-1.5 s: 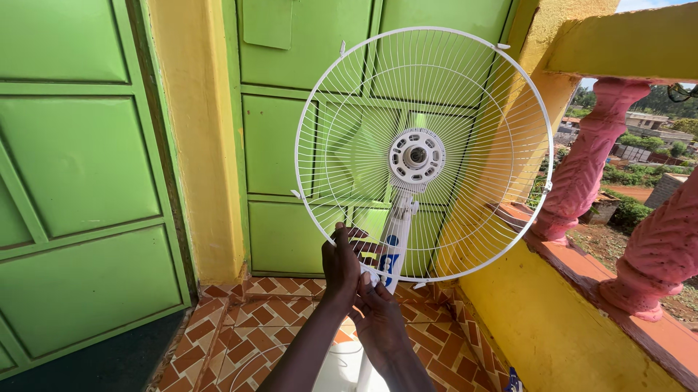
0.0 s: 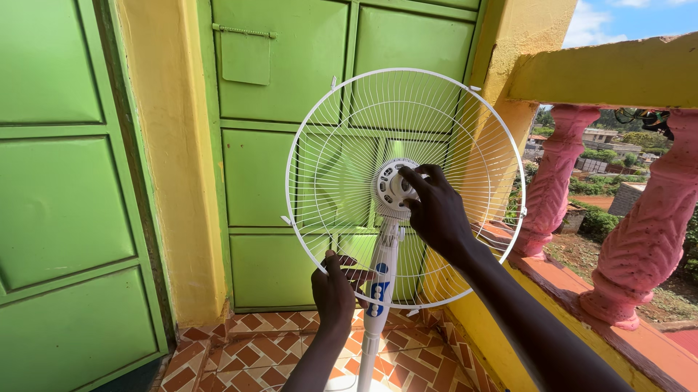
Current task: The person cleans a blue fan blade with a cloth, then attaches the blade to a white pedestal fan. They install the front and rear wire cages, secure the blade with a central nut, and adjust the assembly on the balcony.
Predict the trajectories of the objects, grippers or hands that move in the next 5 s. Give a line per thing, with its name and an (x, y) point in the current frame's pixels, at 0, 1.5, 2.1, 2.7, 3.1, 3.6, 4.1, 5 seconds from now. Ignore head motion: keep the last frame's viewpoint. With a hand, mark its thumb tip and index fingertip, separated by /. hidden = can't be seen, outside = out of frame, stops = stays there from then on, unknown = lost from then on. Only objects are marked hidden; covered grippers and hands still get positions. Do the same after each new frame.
right hand: (405, 203)/(398, 171) (398, 203)/(395, 178) (400, 205)/(394, 176) (395, 200)/(401, 180) (387, 194)/(409, 177) (396, 203)/(409, 185) (390, 203)/(392, 175) (387, 196)/(419, 191)

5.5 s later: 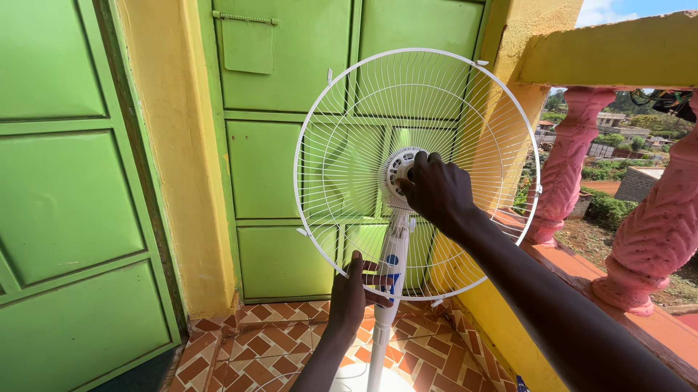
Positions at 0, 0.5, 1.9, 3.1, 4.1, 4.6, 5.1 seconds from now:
left hand: (355, 254)/(376, 268) (335, 256)/(335, 264) (356, 274)/(354, 280) (355, 271)/(365, 276) (373, 281)/(384, 278) (372, 280)/(381, 278) (365, 275)/(375, 276)
right hand: (399, 186)/(423, 172) (399, 185)/(421, 173) (404, 184)/(426, 173) (404, 188)/(425, 176) (400, 187)/(423, 176) (407, 203)/(401, 168) (407, 195)/(412, 171)

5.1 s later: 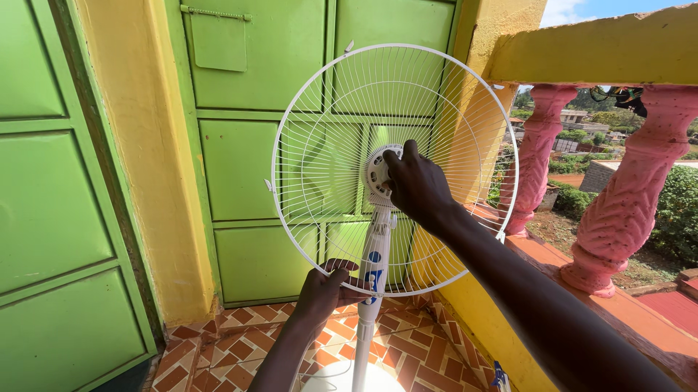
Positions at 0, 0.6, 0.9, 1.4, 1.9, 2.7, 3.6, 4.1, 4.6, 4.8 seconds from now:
left hand: (345, 268)/(355, 268) (347, 273)/(356, 268) (347, 274)/(356, 268) (347, 275)/(356, 269) (345, 275)/(352, 266) (342, 273)/(349, 262) (344, 269)/(343, 247) (344, 273)/(344, 248) stops
right hand: (386, 187)/(390, 163) (380, 177)/(400, 171) (378, 167)/(402, 163) (381, 188)/(388, 156) (378, 185)/(394, 167) (372, 176)/(394, 165) (387, 192)/(379, 169) (395, 194)/(373, 164) (398, 202)/(373, 167) (395, 203)/(371, 167)

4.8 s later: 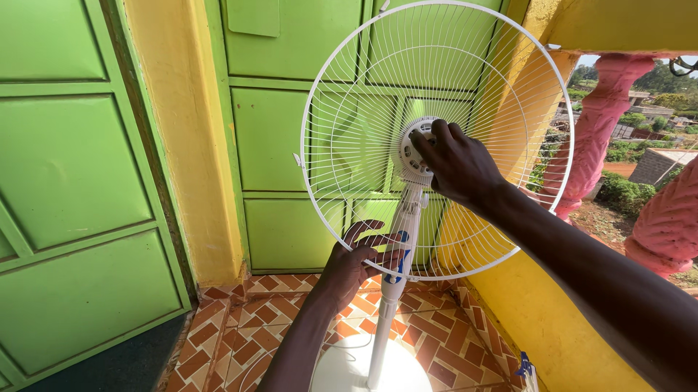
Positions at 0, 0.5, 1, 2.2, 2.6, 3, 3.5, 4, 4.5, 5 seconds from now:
left hand: (375, 253)/(378, 225) (374, 244)/(380, 219) (373, 246)/(379, 217) (372, 248)/(379, 219) (371, 246)/(375, 220) (376, 246)/(379, 217) (377, 245)/(379, 216) (380, 244)/(382, 215) (380, 243)/(380, 214) (397, 242)/(392, 220)
right hand: (436, 176)/(415, 135) (426, 159)/(419, 138) (421, 158)/(413, 134) (421, 155)/(416, 135) (418, 156)/(425, 126) (414, 146)/(433, 132) (417, 146)/(436, 126) (418, 141)/(438, 124) (418, 138)/(440, 126) (423, 154)/(429, 123)

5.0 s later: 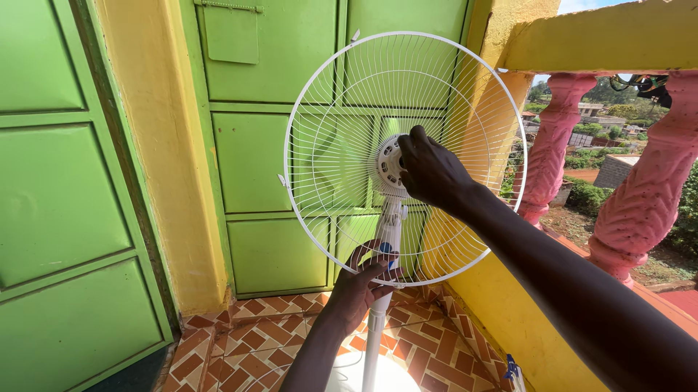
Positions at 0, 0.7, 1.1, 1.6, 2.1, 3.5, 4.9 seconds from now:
left hand: (383, 266)/(377, 244) (382, 275)/(376, 233) (381, 274)/(378, 229) (383, 275)/(380, 229) (384, 273)/(377, 230) outside outside
right hand: (403, 178)/(405, 148) (404, 177)/(396, 150) (404, 180)/(403, 151) (405, 175)/(405, 148) (403, 174)/(404, 145) outside outside

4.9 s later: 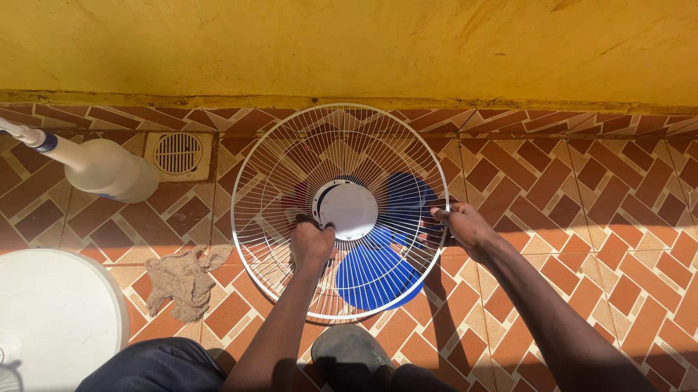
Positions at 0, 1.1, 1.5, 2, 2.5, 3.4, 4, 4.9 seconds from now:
white front wire cage with solid centre disc: (345, 211) (431, 223) (469, 222) (502, 228) (559, 235) (575, 234) stops
left hand: (332, 226)/(331, 240) (286, 179)/(302, 179) (351, 218)/(368, 224) (402, 197)/(410, 203) (495, 244)/(490, 235) (490, 229)/(470, 216) (354, 195)/(362, 196) (376, 200)/(376, 180)
right hand: (437, 209)/(429, 217) (542, 273)/(525, 259) (571, 299)/(556, 281) (560, 324)/(546, 307) (549, 321)/(536, 309) (581, 330)/(548, 324) (387, 223)/(399, 209) (390, 203)/(388, 193)

